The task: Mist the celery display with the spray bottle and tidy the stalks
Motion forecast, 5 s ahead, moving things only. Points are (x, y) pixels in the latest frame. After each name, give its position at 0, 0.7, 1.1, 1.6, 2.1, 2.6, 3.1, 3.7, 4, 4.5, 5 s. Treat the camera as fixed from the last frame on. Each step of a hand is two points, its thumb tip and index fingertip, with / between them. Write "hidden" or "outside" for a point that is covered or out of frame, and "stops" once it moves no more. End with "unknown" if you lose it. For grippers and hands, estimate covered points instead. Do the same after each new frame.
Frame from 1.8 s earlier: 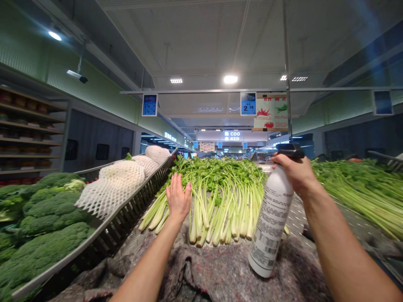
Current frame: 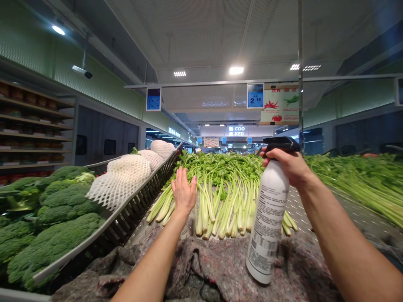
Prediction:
white spray bottle with black trigger head: (269, 213) (279, 214) (286, 217) (277, 215) (253, 216) (233, 208) (223, 177) (239, 187) (250, 186) (274, 189) (281, 193)
right hand: (266, 154)/(264, 151) (282, 154)/(283, 151) (287, 157)/(287, 155) (273, 156)/(270, 152) (249, 159)/(244, 154) (227, 158)/(222, 154) (218, 151)/(215, 148) (238, 160)/(238, 155) (251, 156)/(250, 152) (272, 157)/(271, 153) (283, 161)/(284, 156)

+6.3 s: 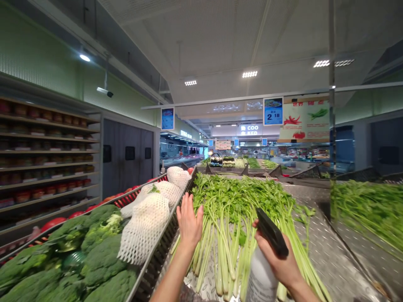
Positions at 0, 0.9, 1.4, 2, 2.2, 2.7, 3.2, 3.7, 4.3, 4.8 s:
white spray bottle with black trigger head: (264, 273) (229, 273) (288, 281) (306, 291) (311, 296) (313, 293) (310, 288) (260, 257) (238, 251) (270, 257)
left hand: (199, 206)/(192, 195) (192, 203)/(187, 193) (204, 195)/(197, 186) (223, 197)/(215, 187) (228, 204)/(220, 194) (205, 208)/(197, 196) (200, 207)/(193, 196) (197, 206)/(190, 196) (195, 205)/(188, 195) (200, 204)/(194, 194)
right hand: (256, 233)/(253, 224) (225, 251)/(221, 238) (280, 240)/(278, 228) (296, 244)/(293, 230) (291, 243)/(289, 231) (313, 246)/(312, 235) (308, 247)/(309, 236) (253, 235)/(249, 224) (233, 243)/(227, 231) (260, 232)/(257, 223)

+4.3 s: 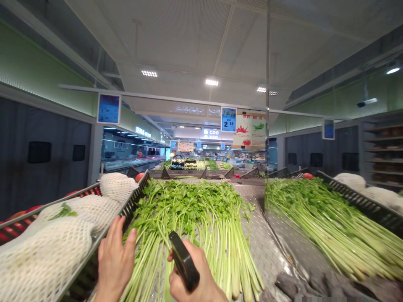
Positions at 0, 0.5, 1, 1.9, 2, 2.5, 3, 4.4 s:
white spray bottle with black trigger head: (183, 285) (217, 283) (243, 276) (248, 275) (241, 273) (193, 288) (180, 298) outside
left hand: (131, 231)/(124, 217) (140, 228)/(134, 214) (145, 224)/(138, 210) (143, 225)/(137, 212) (143, 225)/(137, 211) (141, 225)/(135, 212) (142, 225)/(137, 211) (143, 232)/(142, 218)
right hand: (177, 276)/(171, 261) (209, 252)/(207, 241) (239, 240)/(238, 230) (242, 242)/(240, 231) (233, 241)/(231, 231) (189, 256)/(185, 245) (174, 274)/(166, 259) (222, 255)/(221, 238)

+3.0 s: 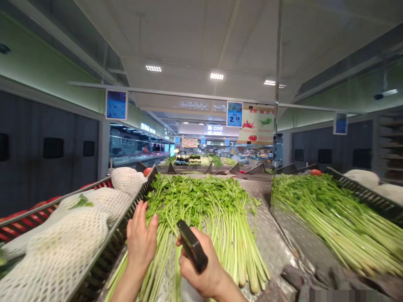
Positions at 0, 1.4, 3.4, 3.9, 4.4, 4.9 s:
white spray bottle with black trigger head: (192, 281) (233, 291) hidden outside (183, 290) (197, 287)
left hand: (154, 216)/(147, 202) (155, 222)/(152, 209) outside (144, 239)/(144, 219) (180, 255)/(181, 248) (195, 245)/(191, 229)
right hand: (186, 260)/(178, 247) (231, 245)/(230, 229) unknown

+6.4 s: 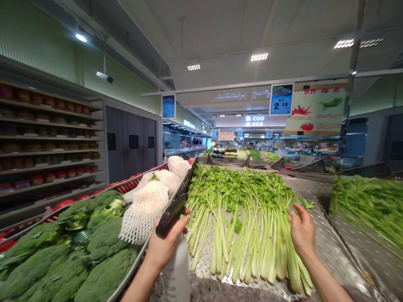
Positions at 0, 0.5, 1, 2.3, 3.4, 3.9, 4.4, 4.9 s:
white spray bottle with black trigger head: (176, 264) (207, 247) (232, 253) (228, 249) (209, 243) (181, 239) (172, 249) (202, 240)
left hand: (188, 215)/(190, 212) (218, 200)/(217, 199) (245, 210)/(243, 205) (237, 205)/(236, 202) (212, 193)/(211, 197) (194, 193)/(192, 195) (184, 194)/(184, 197) (213, 187)/(212, 189)
right hand: (291, 209)/(293, 204) (296, 213)/(296, 206) (305, 214)/(304, 208) (313, 215)/(311, 207) (285, 203)/(285, 196) (280, 202)/(280, 195) (272, 203)/(273, 196) (286, 208)/(285, 201)

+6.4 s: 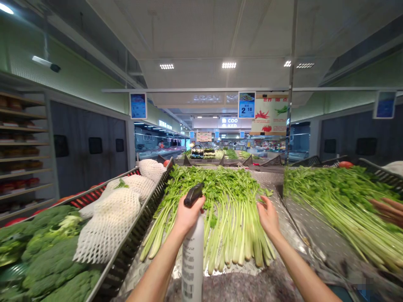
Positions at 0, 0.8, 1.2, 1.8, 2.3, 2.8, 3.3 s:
white spray bottle with black trigger head: (193, 247) (153, 260) (185, 246) (227, 252) (242, 250) (226, 252) (243, 258)
left hand: (205, 198)/(205, 200) (167, 201)/(166, 202) (198, 194)/(198, 196) (237, 201)/(238, 200) (253, 207)/(249, 205) (238, 205)/(234, 204) (241, 218)/(228, 199)
right hand: (258, 203)/(259, 196) (233, 200)/(236, 193) (246, 201)/(248, 195) (264, 205)/(265, 198) (263, 220)/(263, 210) (252, 214)/(253, 203) (242, 218)/(241, 212)

